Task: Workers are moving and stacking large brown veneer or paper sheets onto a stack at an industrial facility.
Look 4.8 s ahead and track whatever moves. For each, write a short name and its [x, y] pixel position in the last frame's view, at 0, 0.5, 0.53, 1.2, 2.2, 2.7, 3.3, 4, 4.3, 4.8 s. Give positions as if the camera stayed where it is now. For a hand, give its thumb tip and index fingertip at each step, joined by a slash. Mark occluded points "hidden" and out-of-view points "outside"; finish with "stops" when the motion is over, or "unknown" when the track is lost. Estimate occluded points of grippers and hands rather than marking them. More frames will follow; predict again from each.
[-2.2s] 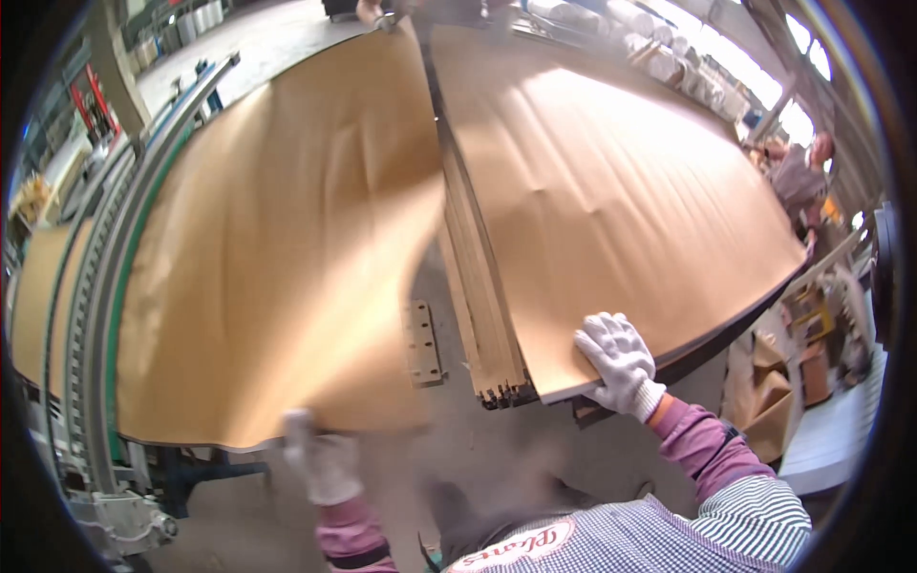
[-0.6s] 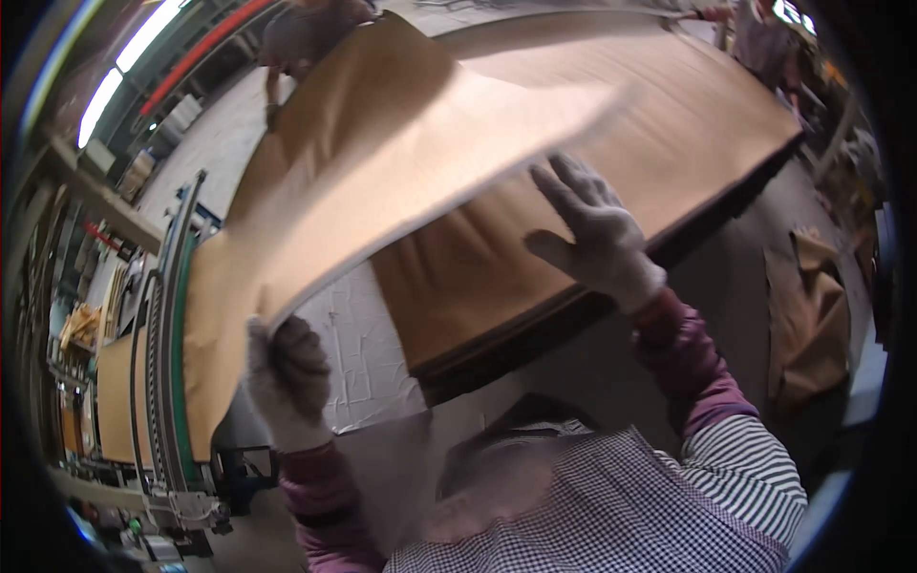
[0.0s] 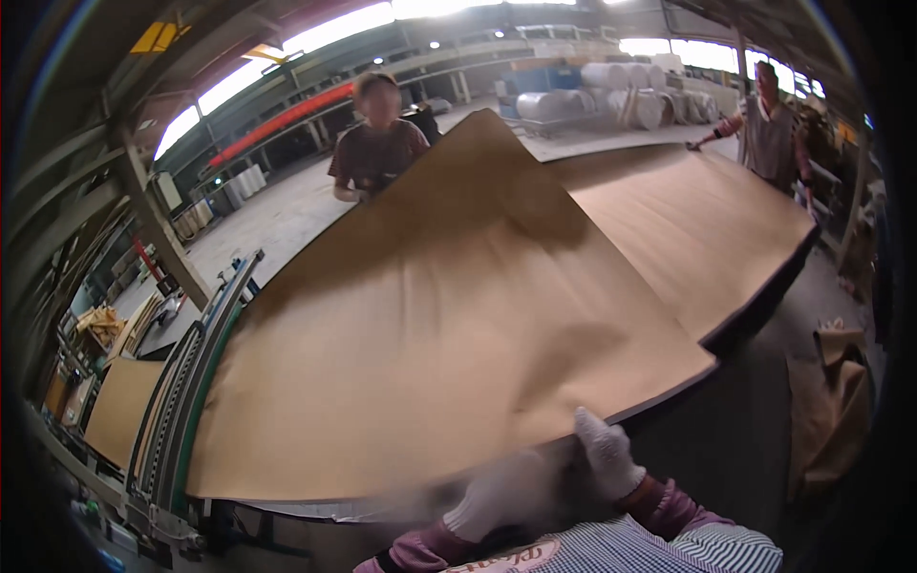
large brown paper sheet: [430, 337] [461, 316] [468, 314] [533, 275] [541, 281] [559, 264] [521, 313] [354, 374] stops
large brown paper sheet: hidden hidden hidden hidden hidden [231, 426] [231, 426] [253, 459] [253, 451] [232, 401]
left hand: [514, 457]/[525, 462] [418, 469]/[430, 459] [418, 465]/[434, 456] [332, 453]/[350, 453] [327, 470]/[334, 466] [584, 366]/[580, 347] [424, 508]/[422, 499] [282, 518]/[277, 538] [279, 507]/[284, 510] [172, 449]/[187, 437]
right hand: [581, 423]/[566, 434] [607, 409]/[591, 418] [570, 432]/[553, 442] [549, 409]/[535, 440] [756, 234]/[750, 236] [581, 363]/[557, 267] [516, 450]/[502, 440] [437, 477]/[431, 441] [454, 477]/[439, 438] [342, 447]/[350, 447]

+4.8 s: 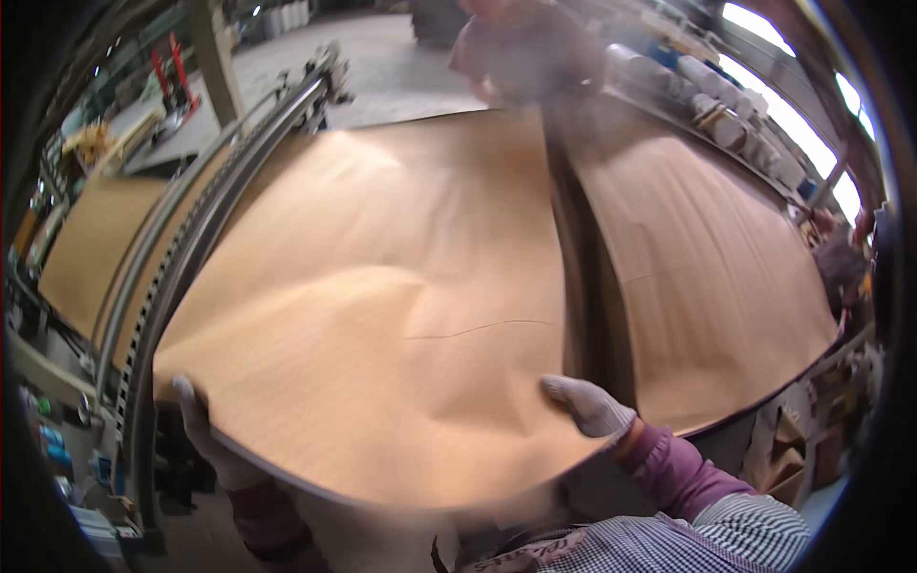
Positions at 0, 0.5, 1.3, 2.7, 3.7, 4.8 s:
large brown paper sheet: [387, 301] [625, 312] [706, 296] [700, 267] [630, 244] [682, 240]
left hand: [181, 394]/[208, 353] [638, 473]/[627, 430] [718, 413]/[711, 418] [779, 378]/[768, 390] [531, 399]/[527, 392] [767, 360]/[753, 348]
right hand: [553, 391]/[536, 386] [750, 292]/[733, 287] [744, 417]/[739, 397] [785, 392]/[779, 376] [763, 350]/[746, 368] [822, 326]/[842, 291]

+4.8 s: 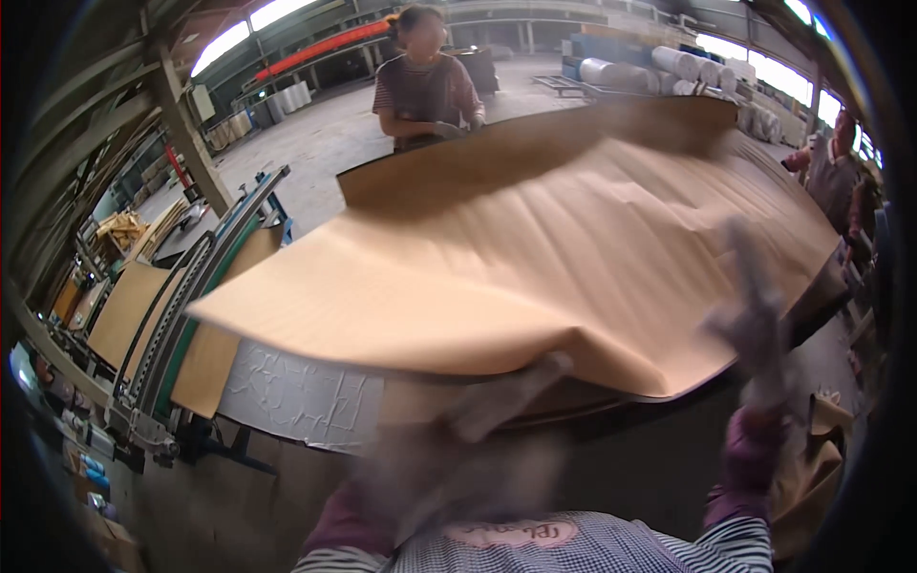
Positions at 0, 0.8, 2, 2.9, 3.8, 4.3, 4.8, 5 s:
large brown paper sheet: [552, 244] [569, 281] [648, 273] stops
large brown paper sheet: [212, 358] [212, 358] [215, 328] [387, 168] [390, 253] [386, 300] [359, 303] [348, 304]
left hand: [556, 370]/[551, 355] [348, 474]/[346, 467] [186, 388]/[194, 390] [196, 332]/[222, 315] [393, 386]/[391, 401] [357, 446]/[380, 447] [309, 415]/[319, 418] [288, 413]/[276, 425]
right hand: [698, 307]/[732, 230] [481, 437]/[471, 399] [301, 375]/[306, 373] [468, 411]/[470, 378] [581, 393]/[582, 372] [521, 423]/[517, 402] [575, 309]/[568, 324] [680, 206]/[672, 211]

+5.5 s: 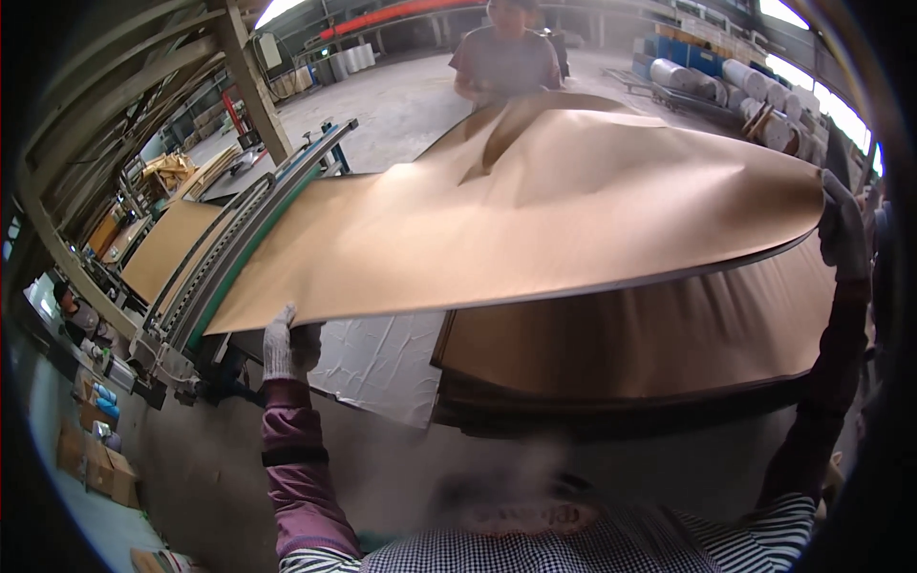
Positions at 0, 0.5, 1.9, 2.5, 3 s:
large brown paper sheet: [523, 215] [552, 229] [663, 254] [503, 260] [413, 277]
large brown paper sheet: hidden hidden [289, 277] [289, 277] [330, 313]
left hand: [286, 296]/[305, 299] [352, 319]/[354, 310] [453, 333]/[456, 334] [332, 395]/[329, 398] [310, 374]/[311, 376]
right hand: [830, 181]/[828, 190] [486, 332]/[475, 334] [829, 345]/[849, 332] [495, 403]/[502, 353] [380, 426]/[389, 414]

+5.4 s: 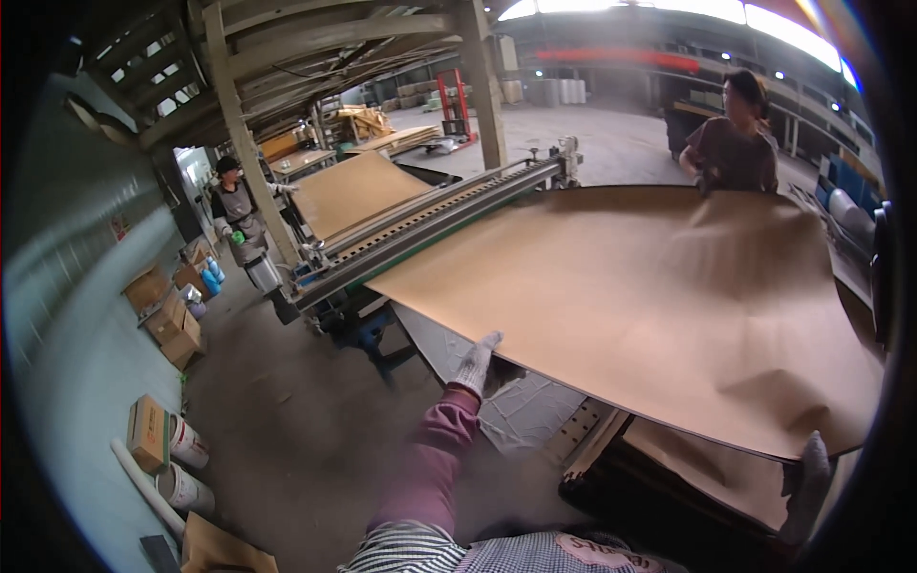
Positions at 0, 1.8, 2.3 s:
large brown paper sheet: [645, 301] [637, 273] [689, 294]
left hand: [498, 336]/[510, 341] [453, 324]/[456, 322] [468, 322]/[470, 321]

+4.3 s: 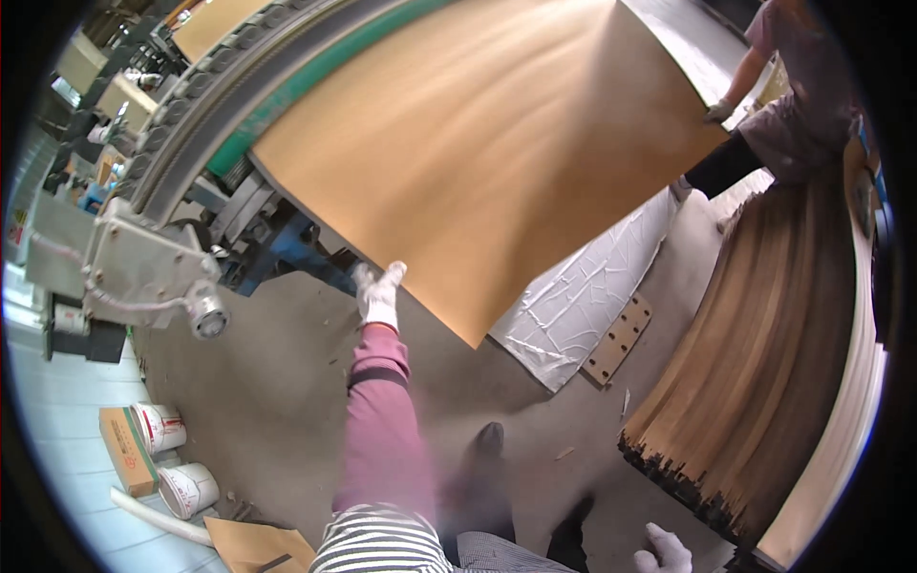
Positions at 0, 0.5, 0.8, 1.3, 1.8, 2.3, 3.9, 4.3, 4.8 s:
large brown paper sheet: [480, 150] [667, 214] [794, 242] hidden hidden hidden hidden hidden hidden
left hand: [410, 266]/[374, 266] [445, 359]/[459, 345] [651, 554]/[654, 500] unknown
right hand: [647, 553]/[657, 526] [728, 429]/[712, 410] unknown

